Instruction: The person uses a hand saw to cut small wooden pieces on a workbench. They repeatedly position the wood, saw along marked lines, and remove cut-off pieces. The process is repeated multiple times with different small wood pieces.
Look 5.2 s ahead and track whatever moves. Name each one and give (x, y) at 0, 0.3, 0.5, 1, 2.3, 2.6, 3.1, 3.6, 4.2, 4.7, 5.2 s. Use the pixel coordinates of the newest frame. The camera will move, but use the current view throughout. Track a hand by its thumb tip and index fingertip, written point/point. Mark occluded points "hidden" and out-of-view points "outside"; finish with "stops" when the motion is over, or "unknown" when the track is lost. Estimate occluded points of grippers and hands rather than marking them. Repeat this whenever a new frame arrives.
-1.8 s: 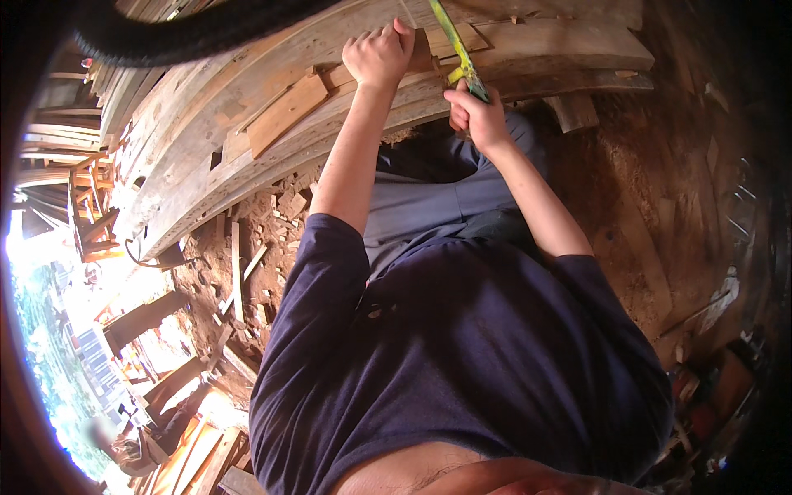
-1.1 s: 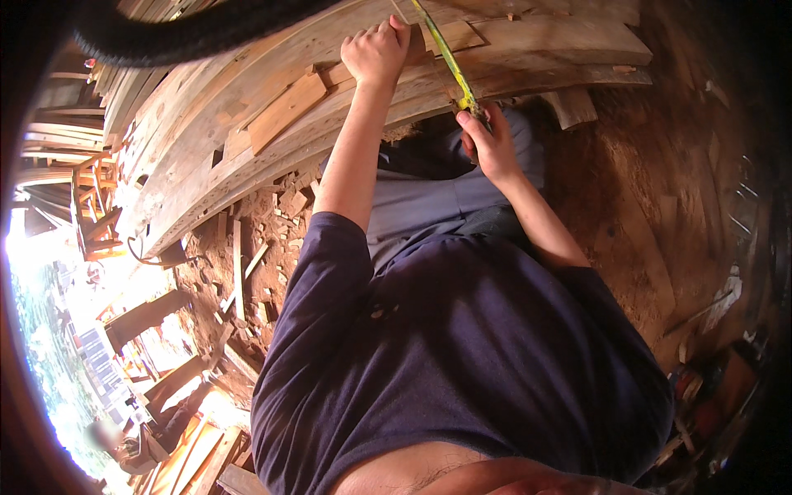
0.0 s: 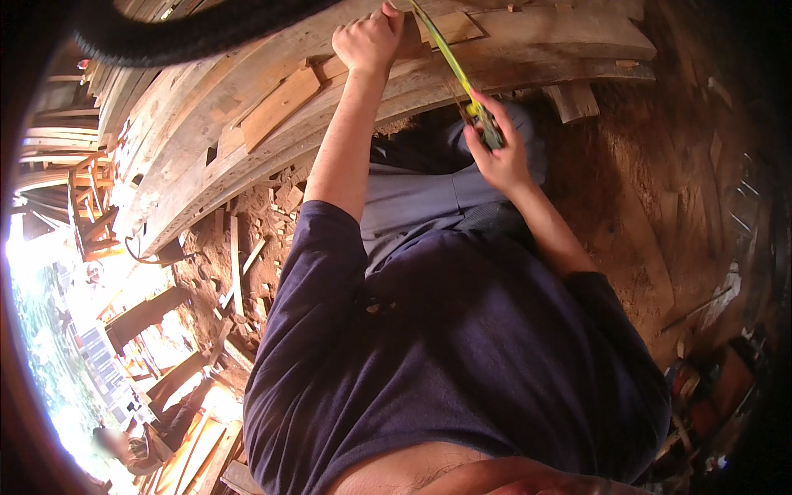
yellow-green hacksaw: (452, 64) (460, 61) (447, 56) (455, 77) (496, 46) (508, 5) outside outside outside stops
small notched wooden block: (395, 40) (397, 40) (396, 39) (394, 36) (397, 44) (394, 37) (385, 43) (378, 44) stops
left hand: (381, 8)/(378, 32) (384, 8)/(380, 30) (385, 9)/(382, 31) (379, 6)/(375, 30) (387, 13)/(385, 34) (396, 17)/(382, 13) (382, 29)/(369, 11) (182, 275)/(210, 64) (126, 257)/(106, 110) (87, 184)/(92, 75) (97, 183)/(100, 91)
right hand: (470, 131)/(474, 96) (469, 134)/(475, 98) (467, 118)/(468, 83) (475, 151)/(479, 117) (496, 133)/(510, 99) (504, 53)/(516, 22) (472, 42)/(489, 12) (480, 40)/(492, 14) stops

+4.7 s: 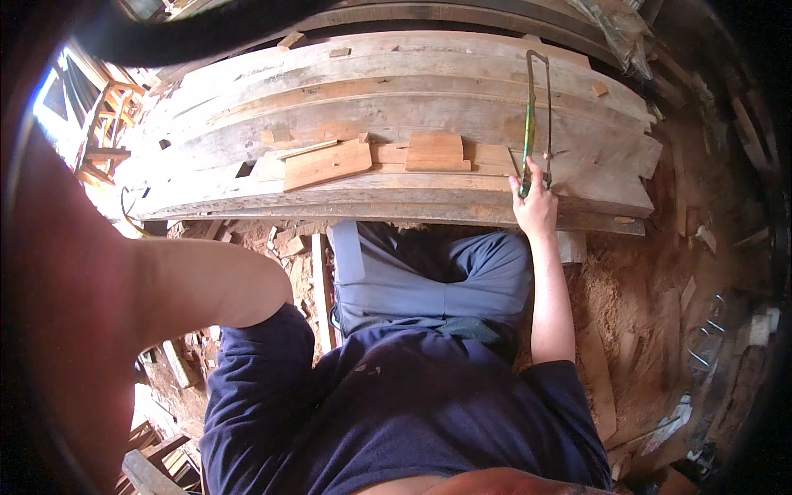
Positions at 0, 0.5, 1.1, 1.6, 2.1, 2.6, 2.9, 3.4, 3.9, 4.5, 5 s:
left hand: (264, 175)/(311, 76) (256, 174)/(294, 91) (173, 167)/(203, 93) (285, 356)/(286, 301) (283, 346)/(290, 292) (345, 352)/(358, 299) (351, 242)/(358, 199) (583, 494)/outside outside outside outside

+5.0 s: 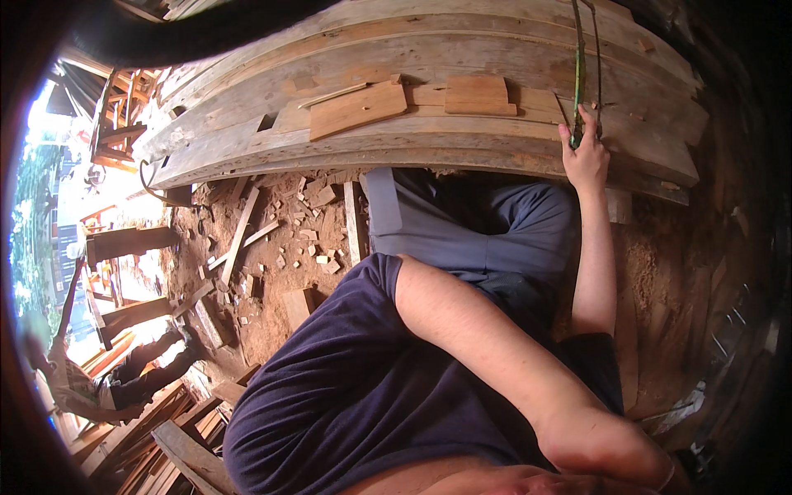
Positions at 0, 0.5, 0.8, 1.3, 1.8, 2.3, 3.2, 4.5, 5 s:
yellow-green hacksaw: (584, 68) (584, 69) (584, 75) (583, 69) (580, 58) (580, 65) (578, 72) (578, 94) (579, 97)
left hand: outside outside/(567, 488) (544, 291)/(512, 314) (205, 393)/(125, 252) (251, 361)/(195, 255) (296, 330)/(264, 225) (446, 66)/(434, 45) (432, 95)/(427, 86) (437, 95)/(432, 86)
right hand: (563, 126)/(580, 106) (563, 125)/(580, 105) (561, 126)/(580, 105) (560, 118)/(584, 100) (557, 104)/(583, 92) stops

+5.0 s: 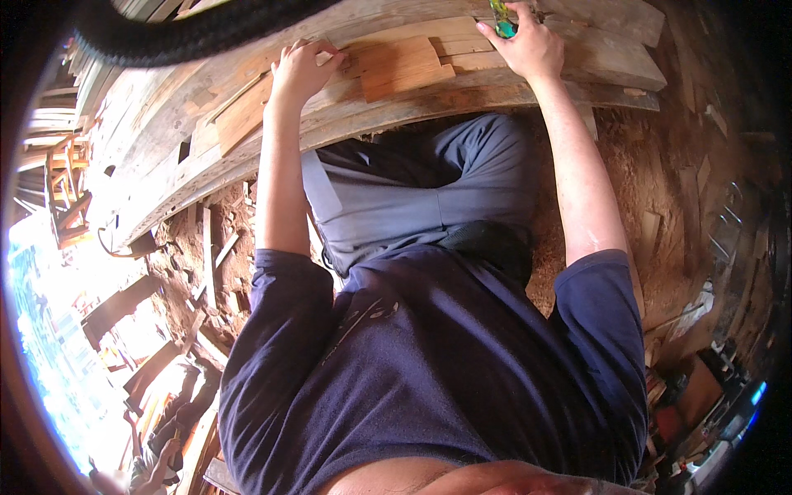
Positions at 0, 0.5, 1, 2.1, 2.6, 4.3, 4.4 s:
yellow-green hacksaw: (502, 14) (502, 15) (502, 13) (504, 20) (502, 6) outside outside
left hand: (341, 57)/(334, 49) (345, 66)/(336, 50) (342, 66)/(335, 46) (334, 38)/(316, 3) unknown

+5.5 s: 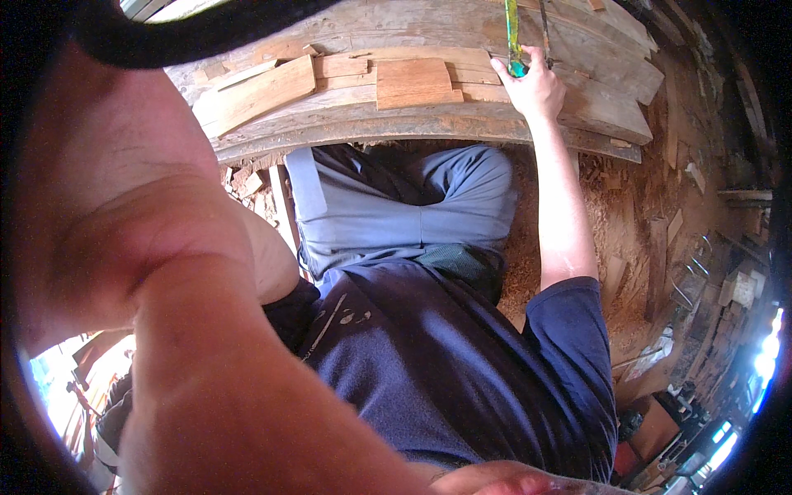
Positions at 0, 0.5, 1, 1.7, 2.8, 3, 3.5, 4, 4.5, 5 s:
yellow-green hacksaw: (517, 26) (518, 25) (518, 24) (509, 11) (494, 117) (490, 117) (489, 40) (477, 39) (479, 61) (478, 58)
right hand: (494, 62)/(525, 52) (494, 62)/(524, 52) (494, 61)/(525, 51) (498, 61)/(521, 60) (494, 222)/(503, 228) (491, 222)/(499, 222) (485, 130)/(494, 142) (470, 121)/(478, 137) (470, 144)/(476, 159) (468, 138)/(473, 156)

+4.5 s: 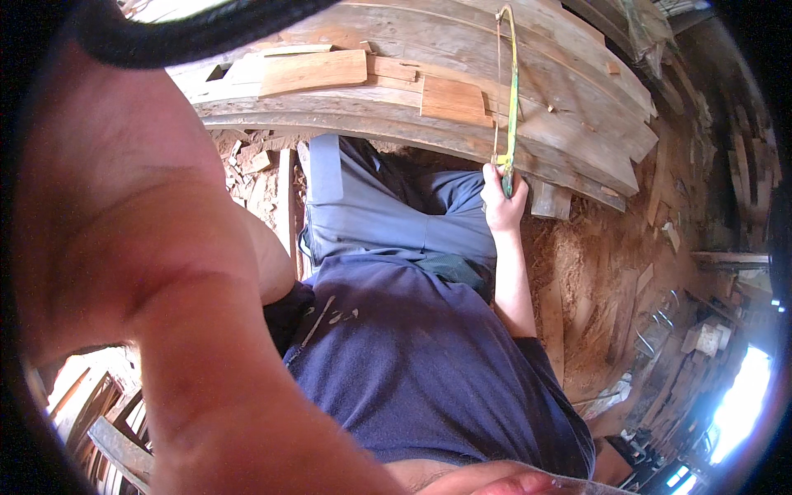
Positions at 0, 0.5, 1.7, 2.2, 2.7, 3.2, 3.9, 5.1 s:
yellow-green hacksaw: (511, 97) (511, 94) (508, 95) (501, 100) (511, 97) (498, 122) (496, 122) (504, 89)
small notched wooden block: (453, 100) (453, 100) (459, 98) (469, 84) stops
right hand: (487, 166)/(489, 180) (486, 161)/(487, 177) (480, 160)/(480, 178) (472, 140)/(472, 158) (480, 138)/(481, 152) (469, 178)/(470, 195) (468, 177)/(470, 191) (476, 124)/(478, 138)

